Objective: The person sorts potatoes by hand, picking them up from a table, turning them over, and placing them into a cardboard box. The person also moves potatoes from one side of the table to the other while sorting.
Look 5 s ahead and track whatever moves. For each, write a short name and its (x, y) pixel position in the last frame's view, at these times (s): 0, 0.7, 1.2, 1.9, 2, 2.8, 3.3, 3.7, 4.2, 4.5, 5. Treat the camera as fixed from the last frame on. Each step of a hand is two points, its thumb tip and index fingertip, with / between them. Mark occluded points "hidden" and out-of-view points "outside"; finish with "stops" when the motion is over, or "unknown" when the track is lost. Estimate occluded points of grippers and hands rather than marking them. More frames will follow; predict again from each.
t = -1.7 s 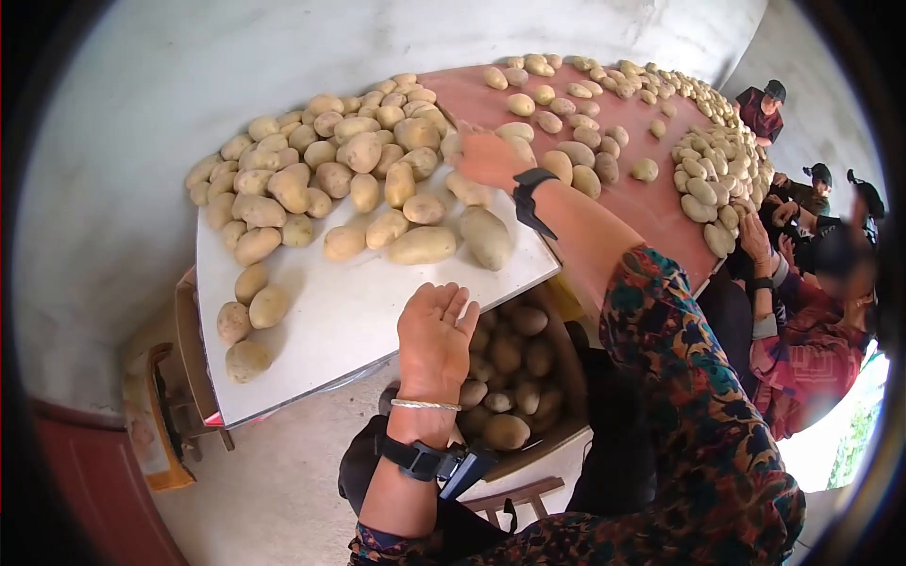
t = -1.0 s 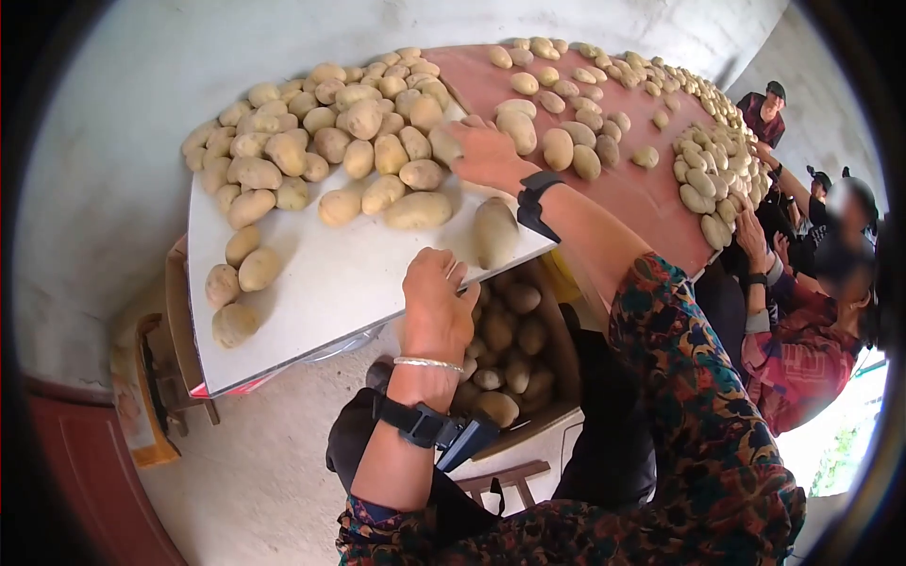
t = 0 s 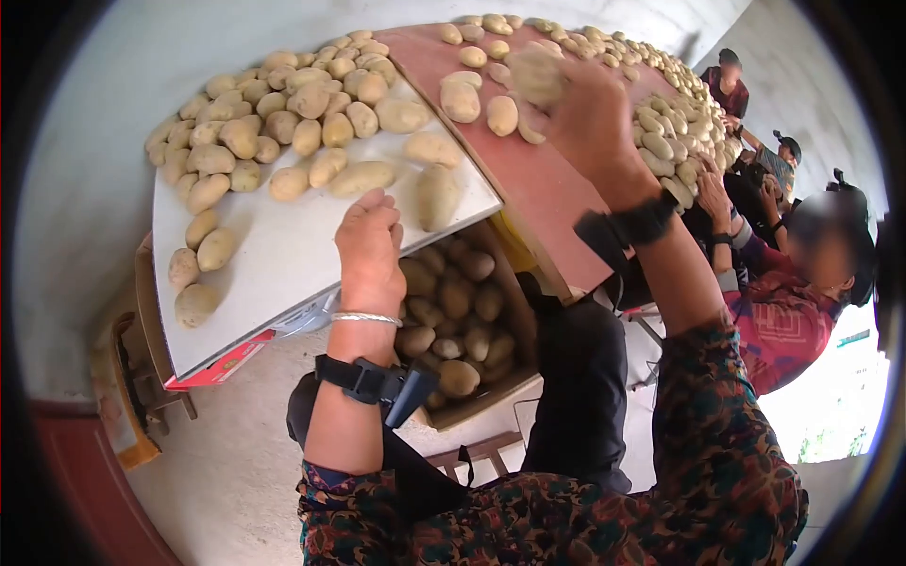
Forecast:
round brownish potato: (535, 75) (632, 193) (574, 226) (584, 232) (582, 232) (511, 275) hidden hidden hidden hidden hidden
large greenish potato: (435, 197) (442, 193) (440, 201) (510, 328) (524, 338) (517, 365) stops
long yellow-green potato: (362, 178) (362, 178) (362, 178) (362, 178) (362, 178) (362, 178) (362, 178) (362, 178) (390, 189) (400, 200) (466, 280)
left hand: (390, 208)/(382, 192) (449, 211)/(421, 179) (402, 189)/(438, 196) (525, 303)/(510, 317) (537, 318)/(526, 331) (414, 245)/(406, 243) (368, 224)/(359, 212) (351, 187)/(337, 160) (409, 201)/(372, 189) (381, 173)/(402, 174) (466, 246)/(463, 268)
right hand: (547, 63)/(519, 65) (622, 160)/(583, 162) (567, 190)/(534, 202) (564, 184)/(584, 222) (564, 183)/(581, 222) (479, 277)/(489, 281) (529, 196)/(507, 204) (544, 190)/(519, 200) (527, 198)/(508, 204) (525, 196)/(507, 201) (545, 191)/(522, 199)

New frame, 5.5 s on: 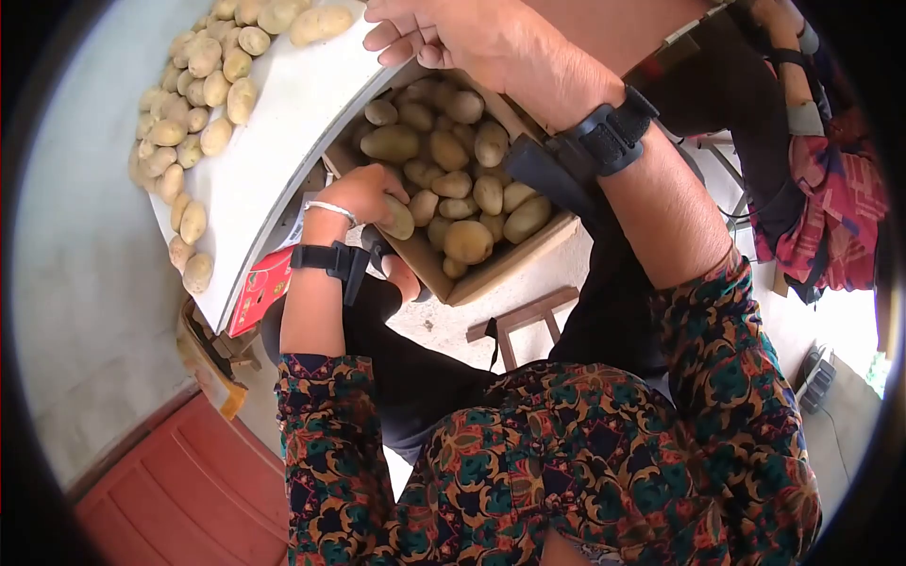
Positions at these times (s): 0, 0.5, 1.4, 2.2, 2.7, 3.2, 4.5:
long yellow-green potato: (395, 216) (429, 250) stops
large tan potato: (204, 57) (204, 57) (204, 57) (202, 56) (235, 43) (370, 59) (379, 61)
slim pale yellow potato: (242, 100) (242, 100) (242, 100) (242, 100) (242, 100) (242, 100) (266, 95)
left hand: (386, 221)/(401, 199) (379, 155)/(387, 149) (189, 115)/(167, 116) (215, 55)/(191, 55) (246, 45)/(247, 38) (286, 112)/(280, 104) (218, 97)/(255, 86)
right hand: outside/(378, 22) outside/(372, 14) (357, 13)/(361, 31) (342, 29)/(347, 50) (336, 21)/(345, 45) (342, 12)/(353, 50) (364, 5)/(365, 44)

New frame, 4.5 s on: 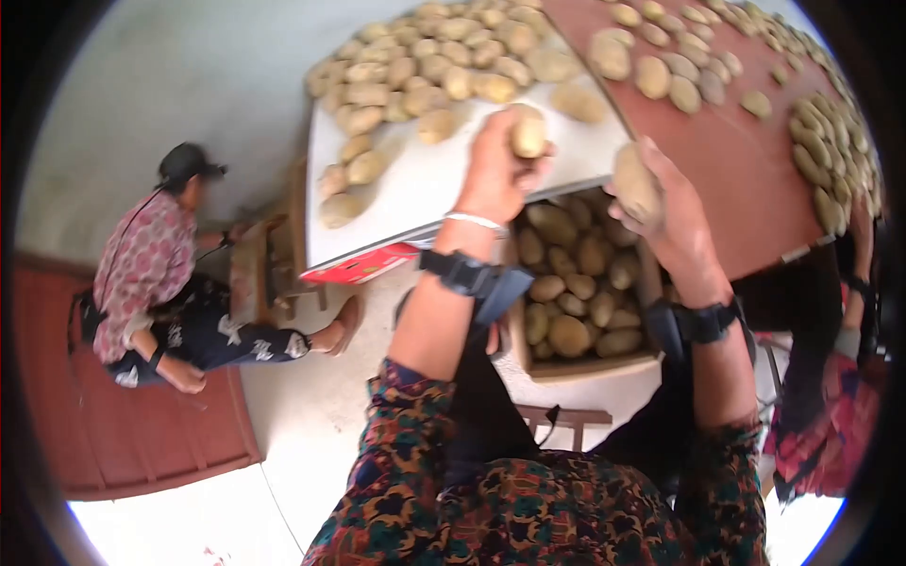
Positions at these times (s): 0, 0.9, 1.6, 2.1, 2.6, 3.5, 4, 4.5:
oblong golden potato: (578, 102) (578, 102) (578, 102) (578, 102) (578, 102) (589, 117) (569, 142) (599, 147)
large tan potato: (637, 184) (659, 180) (650, 277) hidden hidden hidden hidden hidden
slim pale yellow potato: (528, 132) (536, 244) (543, 263) stops
left hand: (509, 106)/(535, 123) (551, 248)/(549, 229) (532, 232)/(529, 214) (534, 227)/(533, 208) (565, 211)/(562, 197) (576, 128)/(592, 106) (562, 126)/(573, 130) (610, 156)/(597, 117)
right hand: (651, 142)/(627, 161) (672, 138)/(653, 177) (638, 257)/(643, 248) (639, 214)/(638, 212) (646, 172)/(649, 167) (678, 166)/(675, 160) (629, 192)/(623, 192) (623, 173)/(610, 176)

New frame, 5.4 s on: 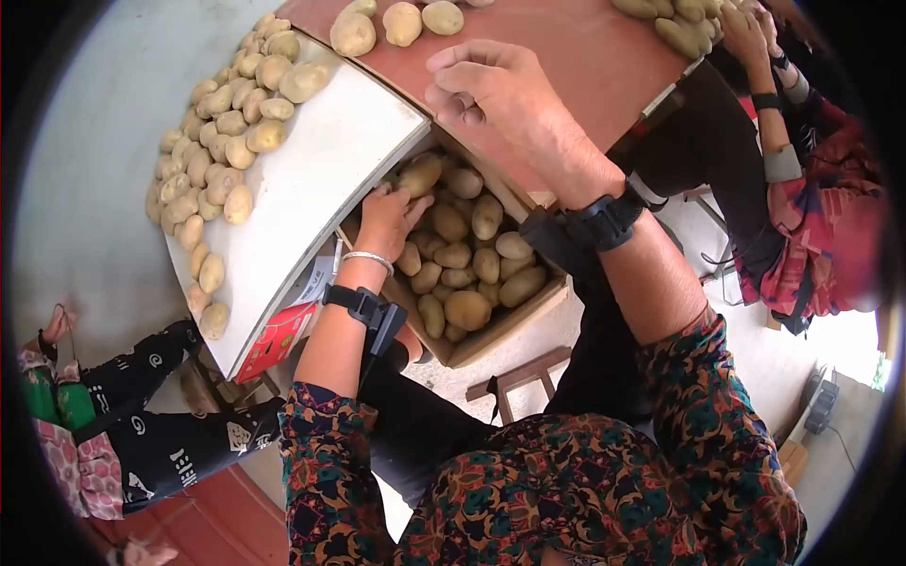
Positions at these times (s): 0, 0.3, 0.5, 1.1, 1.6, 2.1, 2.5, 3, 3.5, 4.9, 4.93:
pale greenish-tan potato: (304, 81) (304, 81) (304, 81) (299, 83) (339, 84) (419, 145) (479, 196) (469, 180) stops
oval yellow potato: (265, 136) (265, 136) (265, 136) (265, 136) (265, 136) (265, 136) (265, 136) (265, 136) (265, 136) (264, 180) (260, 185)
left hand: (412, 186)/(411, 176) (386, 165)/(398, 155) (326, 185)/(334, 172) (251, 219)/(258, 201) (232, 222)/(238, 202) (226, 226)/(226, 208) (218, 233)/(217, 217) (217, 238)/(218, 222) (220, 246)/(219, 233) (235, 208)/(264, 193) (235, 207)/(265, 190)
right hand: (446, 70)/(434, 74) (442, 66)/(432, 67) (398, 115)/(392, 115) (295, 98)/(295, 79) (316, 112)/(317, 81) (364, 132)/(363, 162) (441, 193)/(439, 206) (428, 195)/(430, 190) (300, 140)/(306, 125) (256, 150)/(277, 182) (252, 158)/(276, 186)

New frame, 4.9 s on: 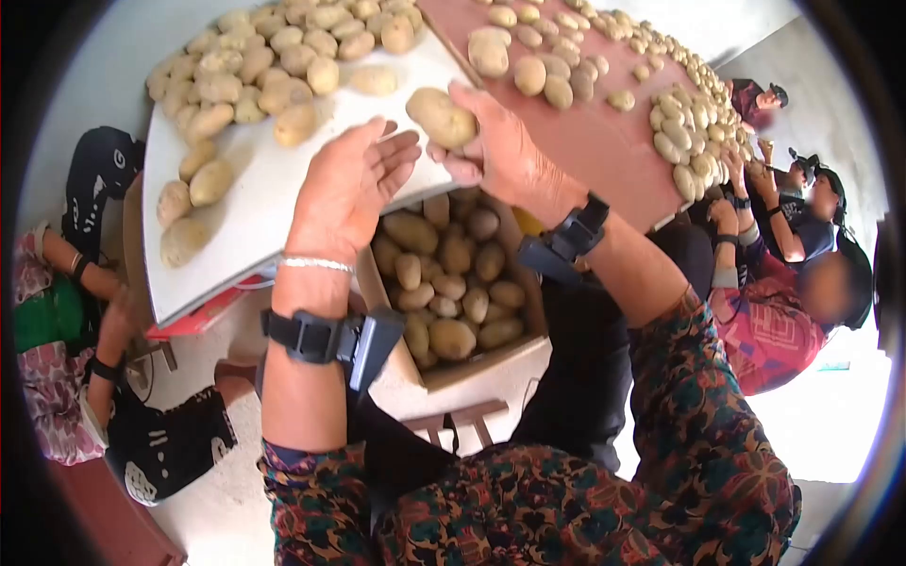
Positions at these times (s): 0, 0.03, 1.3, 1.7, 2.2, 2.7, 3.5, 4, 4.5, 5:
oval yellow potato: (442, 117) (440, 118) (368, 151) (367, 153) (394, 152) (419, 154) (466, 289) (447, 312) stops
smooth oval tan potato: (398, 34) (398, 34) (400, 21) (448, 75) (550, 150) (603, 237) (603, 251) (571, 280) (520, 297) (495, 324)
left hand: (380, 117)/(397, 128) (390, 116)/(406, 126) (339, 124)/(378, 121) (343, 120)/(369, 123) (394, 106)/(405, 119) (452, 125)/(459, 137) (477, 297)/(487, 285) (441, 241)/(445, 219) (439, 241)/(442, 214) (437, 251)/(445, 224)
right hand: (455, 87)/(431, 128) (454, 90)/(431, 131) (388, 43)/(390, 22) (441, 61)/(434, 60) (560, 165)/(545, 142) (634, 217)/(599, 233) (646, 235)/(607, 244) (604, 263)/(575, 280) (538, 307)/(533, 280) (562, 315)/(564, 304)

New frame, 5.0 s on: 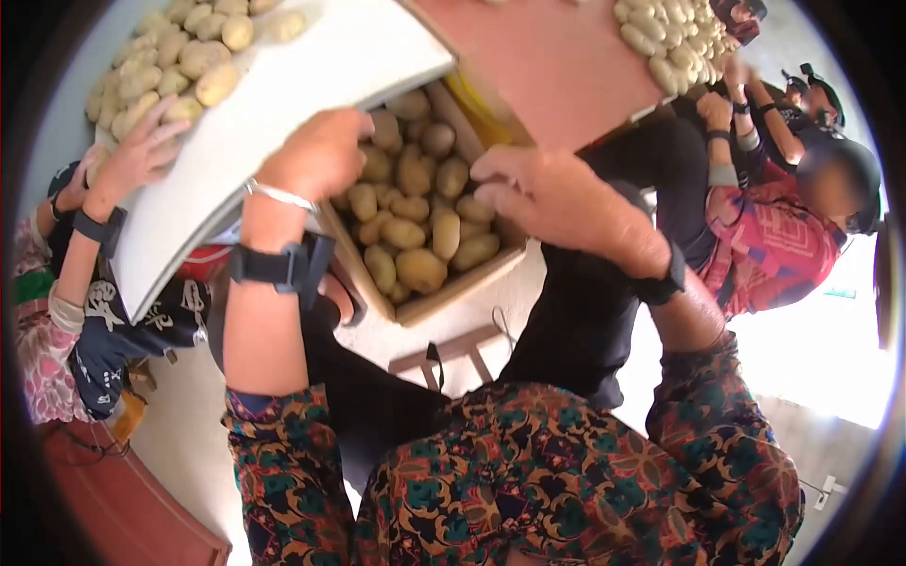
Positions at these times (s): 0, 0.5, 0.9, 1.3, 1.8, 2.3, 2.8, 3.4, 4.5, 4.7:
large plump pale potato: outside outside outside outside outside (371, 30) (347, 41) (412, 140) (396, 174) (396, 174)
smooth oblong yellow potato: outside outside hidden hidden hidden (447, 21) (515, 15) (520, 17) (410, 123) (410, 123)
left hand: (355, 156)/(364, 131) (370, 161)/(378, 135) (368, 156)/(370, 131) (382, 151)/(385, 128) (387, 133)/(386, 116) (365, 1)/(380, 8) outside/(398, 1) (429, 128)/(399, 114) (313, 128)/(316, 122) (321, 126)/(329, 124)
right hand: (491, 194)/(497, 185) (436, 23)/(452, 22) outside outside (405, 14)/outside (428, 50)/outside outside outside (406, 109)/(409, 96) (431, 51)/(429, 54)

